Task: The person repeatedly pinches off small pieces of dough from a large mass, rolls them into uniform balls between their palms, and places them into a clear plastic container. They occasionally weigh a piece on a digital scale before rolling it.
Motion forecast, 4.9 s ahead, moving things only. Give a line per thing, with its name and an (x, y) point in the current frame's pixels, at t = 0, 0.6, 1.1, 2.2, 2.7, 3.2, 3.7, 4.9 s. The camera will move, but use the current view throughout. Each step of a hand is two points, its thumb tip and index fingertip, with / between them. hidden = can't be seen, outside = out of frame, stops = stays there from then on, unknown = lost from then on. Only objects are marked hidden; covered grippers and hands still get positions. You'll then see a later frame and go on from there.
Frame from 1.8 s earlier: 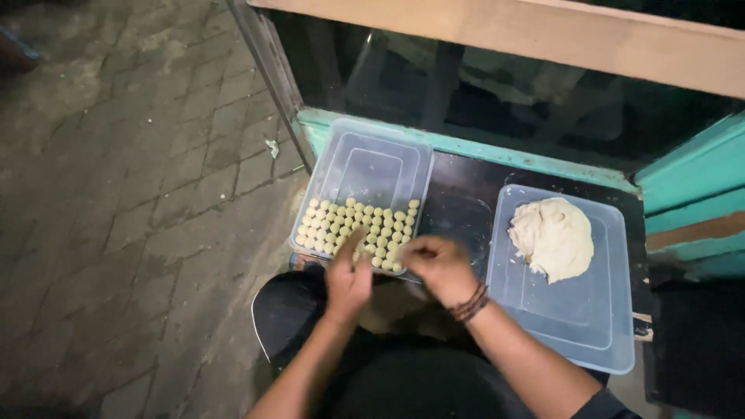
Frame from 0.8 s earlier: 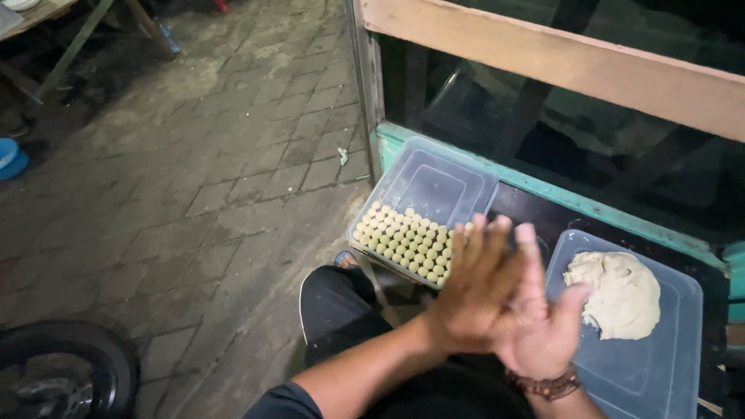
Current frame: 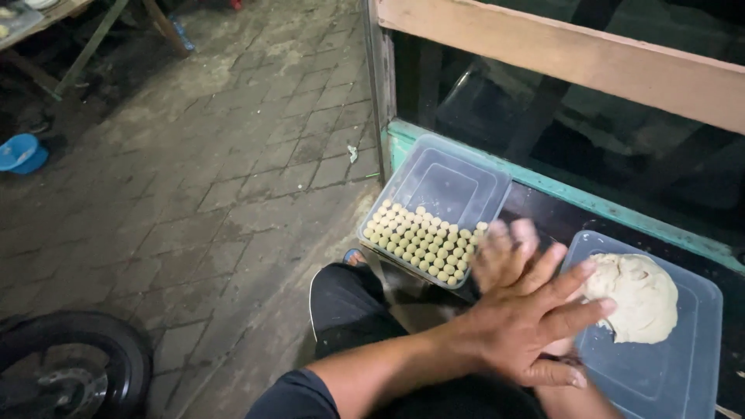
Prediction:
left hand: (567, 375)/(598, 295) (561, 357)/(588, 275) (559, 340)/(574, 253) (555, 320)/(566, 246) (557, 334)/(576, 257) (559, 325)/(571, 250) (576, 357)/(596, 277) (554, 307)/(557, 235)
right hand: (580, 293)/(525, 238) (581, 275)/(519, 226) (609, 352)/(597, 283) (584, 278)/(519, 241) (584, 329)/(580, 278) (578, 257)/(537, 248) (598, 261)/(554, 244) (575, 267)/(531, 239)

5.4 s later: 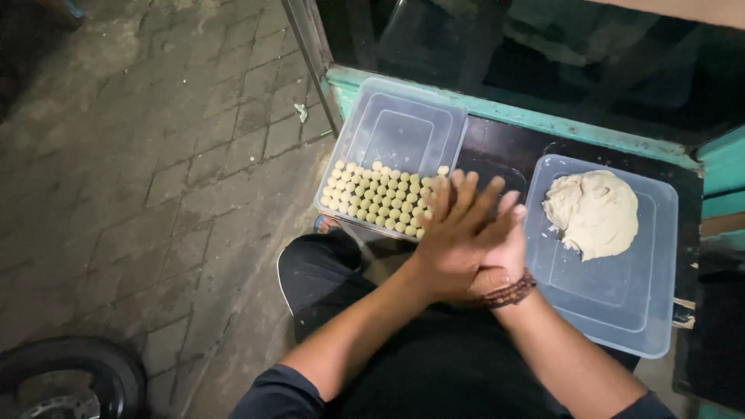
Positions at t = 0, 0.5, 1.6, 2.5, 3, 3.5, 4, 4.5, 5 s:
small rolled dough ball: hidden (413, 223) (374, 167) (373, 168) (382, 166) stops
left hand: (514, 261)/(518, 200) (407, 205)/(384, 166) (334, 246)/(318, 232) (330, 244)/(316, 230) (328, 246)/(315, 230) (320, 242)/(312, 232) (317, 246)/(309, 236) stops
right hand: (488, 197)/(464, 192) (411, 224)/(412, 224) (378, 170)/(376, 165) (384, 177)/(376, 170) (401, 196)/(391, 181) (586, 255)/(592, 254) (580, 252)/(601, 250) (605, 254)/(605, 258) (594, 268)/(608, 259)

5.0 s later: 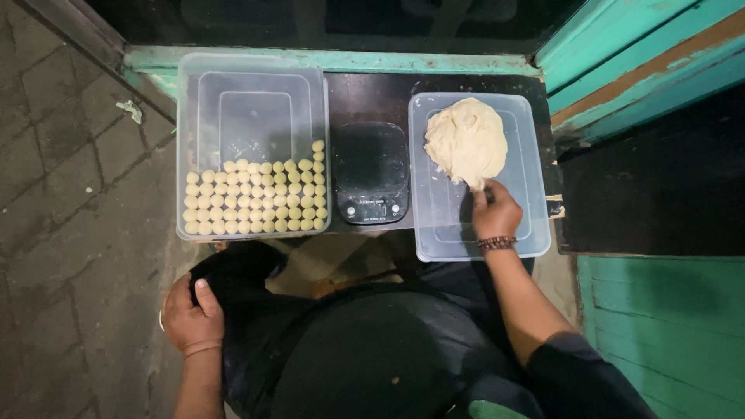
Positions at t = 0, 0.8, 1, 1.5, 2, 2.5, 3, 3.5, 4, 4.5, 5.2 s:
small pale dough piece: hidden hidden hidden hidden hidden hidden (476, 185) (494, 179) (487, 158) (372, 169) (377, 170)
right hand: (481, 193)/(490, 181) (477, 194)/(490, 179) (474, 197)/(491, 180) (477, 191)/(482, 190) (484, 182)/(484, 190) (471, 186)/(480, 186) (477, 191)/(474, 187) (495, 180)/(495, 180) (490, 153)/(491, 148) (376, 175)/(377, 161) (380, 174)/(379, 171)

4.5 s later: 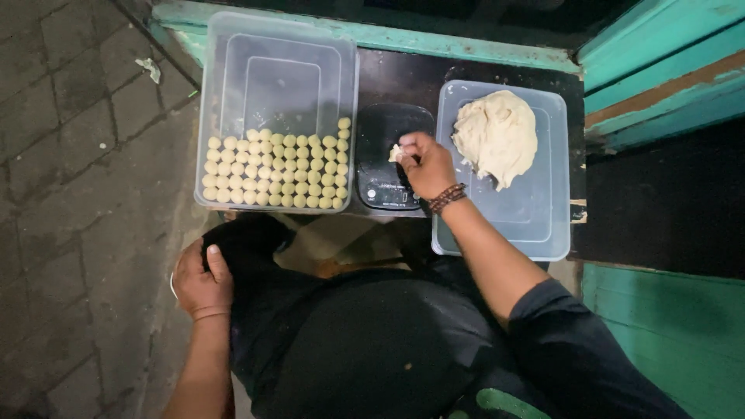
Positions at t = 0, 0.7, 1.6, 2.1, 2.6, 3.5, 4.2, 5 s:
right hand: (401, 159)/(403, 145) (405, 159)/(404, 155) (430, 159)/(429, 150) (454, 164)/(456, 155) (509, 175)/(512, 169) (499, 183)/(508, 182) (508, 182)/(513, 182) (407, 153)/(407, 146)

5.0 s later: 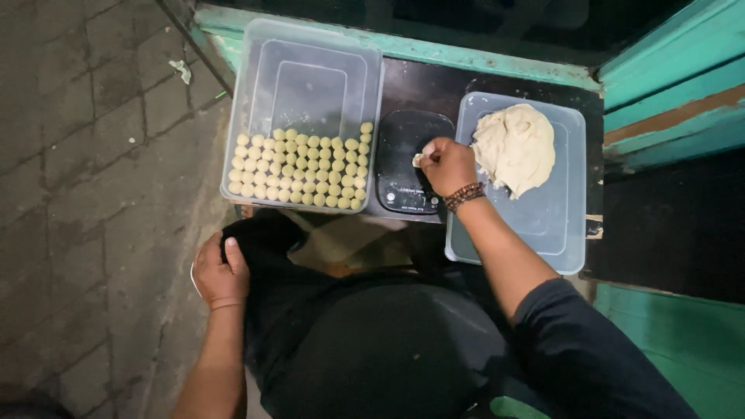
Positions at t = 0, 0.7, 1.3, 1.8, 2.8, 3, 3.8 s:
left hand: (230, 239)/(221, 232) (231, 237)/(222, 231) (326, 182)/(335, 154) (348, 190)/(347, 156) (465, 298)/(454, 206) (453, 293)/(430, 204) (461, 285)/(443, 227)
right hand: (424, 159)/(425, 153) (411, 169)/(416, 156) (344, 211)/(344, 200) (394, 203)/(374, 179) (489, 205)/(410, 182) (483, 287)/(484, 202) (471, 172)/(397, 170)

